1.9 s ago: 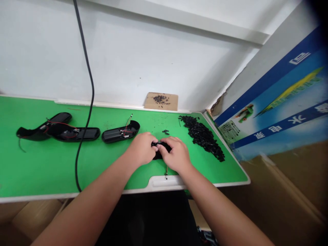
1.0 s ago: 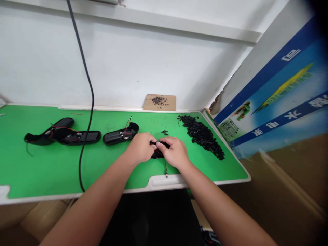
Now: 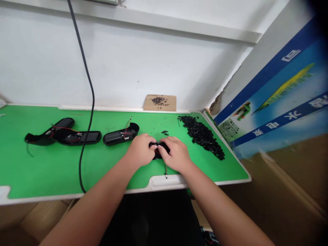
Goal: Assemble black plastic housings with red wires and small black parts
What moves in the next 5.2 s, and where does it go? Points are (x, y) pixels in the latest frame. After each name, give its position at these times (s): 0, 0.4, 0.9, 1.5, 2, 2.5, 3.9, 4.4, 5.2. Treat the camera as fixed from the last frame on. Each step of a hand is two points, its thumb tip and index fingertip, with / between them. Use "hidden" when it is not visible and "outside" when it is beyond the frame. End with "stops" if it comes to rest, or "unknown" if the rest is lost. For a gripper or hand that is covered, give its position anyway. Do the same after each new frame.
black plastic housing with red wires: (158, 150) (158, 150) (157, 149) (157, 150) (155, 151) (152, 148) (161, 172) stops
left hand: (153, 145)/(157, 144) (153, 145)/(157, 144) (154, 145)/(155, 145) (153, 145)/(155, 147) (152, 146)/(153, 145) (152, 143)/(152, 143) (162, 167)/(163, 163) (164, 168)/(162, 161) (160, 167)/(161, 162)
right hand: (160, 146)/(159, 143) (160, 146)/(159, 143) (160, 146)/(161, 145) (159, 146)/(162, 148) (158, 149)/(155, 143) (157, 145)/(153, 145) (169, 166)/(166, 166) stops

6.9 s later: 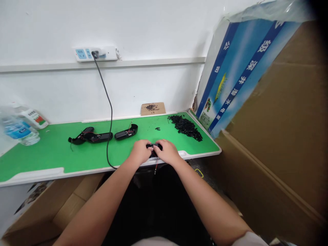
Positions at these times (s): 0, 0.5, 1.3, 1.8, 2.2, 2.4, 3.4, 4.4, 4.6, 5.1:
black plastic housing with red wires: (153, 150) (153, 151) (150, 141) (153, 138) (152, 123) (151, 122) (151, 123) (151, 128) stops
small black plastic part: hidden hidden hidden (156, 127) (161, 110) (159, 110) (153, 119) (152, 124) stops
left hand: (151, 148)/(152, 145) (151, 147)/(153, 146) (149, 139)/(150, 138) (148, 137)/(148, 134) (150, 122)/(149, 121) (150, 122)/(149, 120) (150, 125)/(149, 120) (151, 128)/(152, 123) (151, 130)/(152, 123) (152, 130)/(154, 124)
right hand: (154, 146)/(155, 145) (153, 149)/(153, 142) (150, 135)/(149, 136) (161, 128)/(159, 129) (162, 108)/(162, 110) (160, 109)/(159, 110) (154, 119)/(153, 119) (154, 124)/(151, 126) stops

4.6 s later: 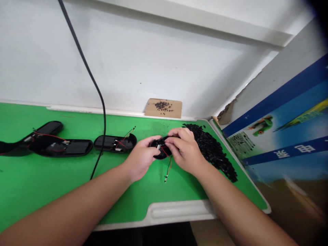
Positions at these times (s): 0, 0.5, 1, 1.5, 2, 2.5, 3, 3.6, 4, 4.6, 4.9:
black plastic housing with red wires: (161, 148) (161, 149) (161, 149) (161, 151) (162, 150) (159, 148) (159, 147) (156, 145) (154, 146) (152, 142) (153, 142)
left hand: (162, 153)/(165, 138) (163, 152)/(167, 138) (163, 152)/(167, 142) (162, 150)/(162, 146) (162, 154)/(165, 147) (159, 152)/(165, 140) (158, 148)/(163, 148) (156, 148)/(157, 146) (154, 146)/(151, 145) (153, 140)/(152, 139) (153, 141)/(152, 142)
right hand: (169, 143)/(165, 144) (167, 143)/(163, 144) (167, 143)/(163, 145) (165, 146)/(163, 148) (166, 144)/(164, 147) (165, 143)/(162, 144) (163, 143)/(161, 145) (159, 142)/(157, 144) (157, 140)/(155, 143) (157, 136)/(154, 138) (158, 137)/(154, 138)

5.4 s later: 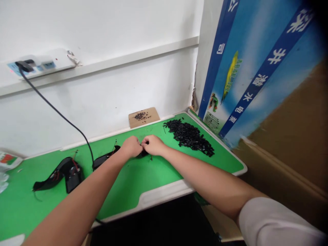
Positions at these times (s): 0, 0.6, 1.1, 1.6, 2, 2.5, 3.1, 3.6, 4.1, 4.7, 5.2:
right hand: (142, 145)/(142, 147) (141, 147)/(147, 145) (142, 145)/(148, 145) (143, 146)/(148, 145) (142, 148)/(145, 147) (142, 146)/(143, 144) (141, 147)/(143, 143) (140, 146)/(142, 142) (191, 118)/(194, 121) (186, 127)/(191, 126) (186, 125)/(189, 125)

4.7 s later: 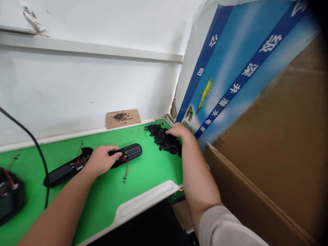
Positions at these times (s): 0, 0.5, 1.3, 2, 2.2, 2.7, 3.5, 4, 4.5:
small black plastic part: hidden hidden (156, 120) (147, 127) (147, 128) (147, 130) (147, 133) (143, 135) (141, 142)
right hand: (166, 133)/(170, 132) (167, 131)/(169, 132) (158, 121)/(159, 119) (151, 130)/(148, 129) (150, 131)/(147, 130) (150, 133)/(147, 133) (151, 136)/(148, 136) (146, 137)/(142, 139) (142, 145)/(140, 145)

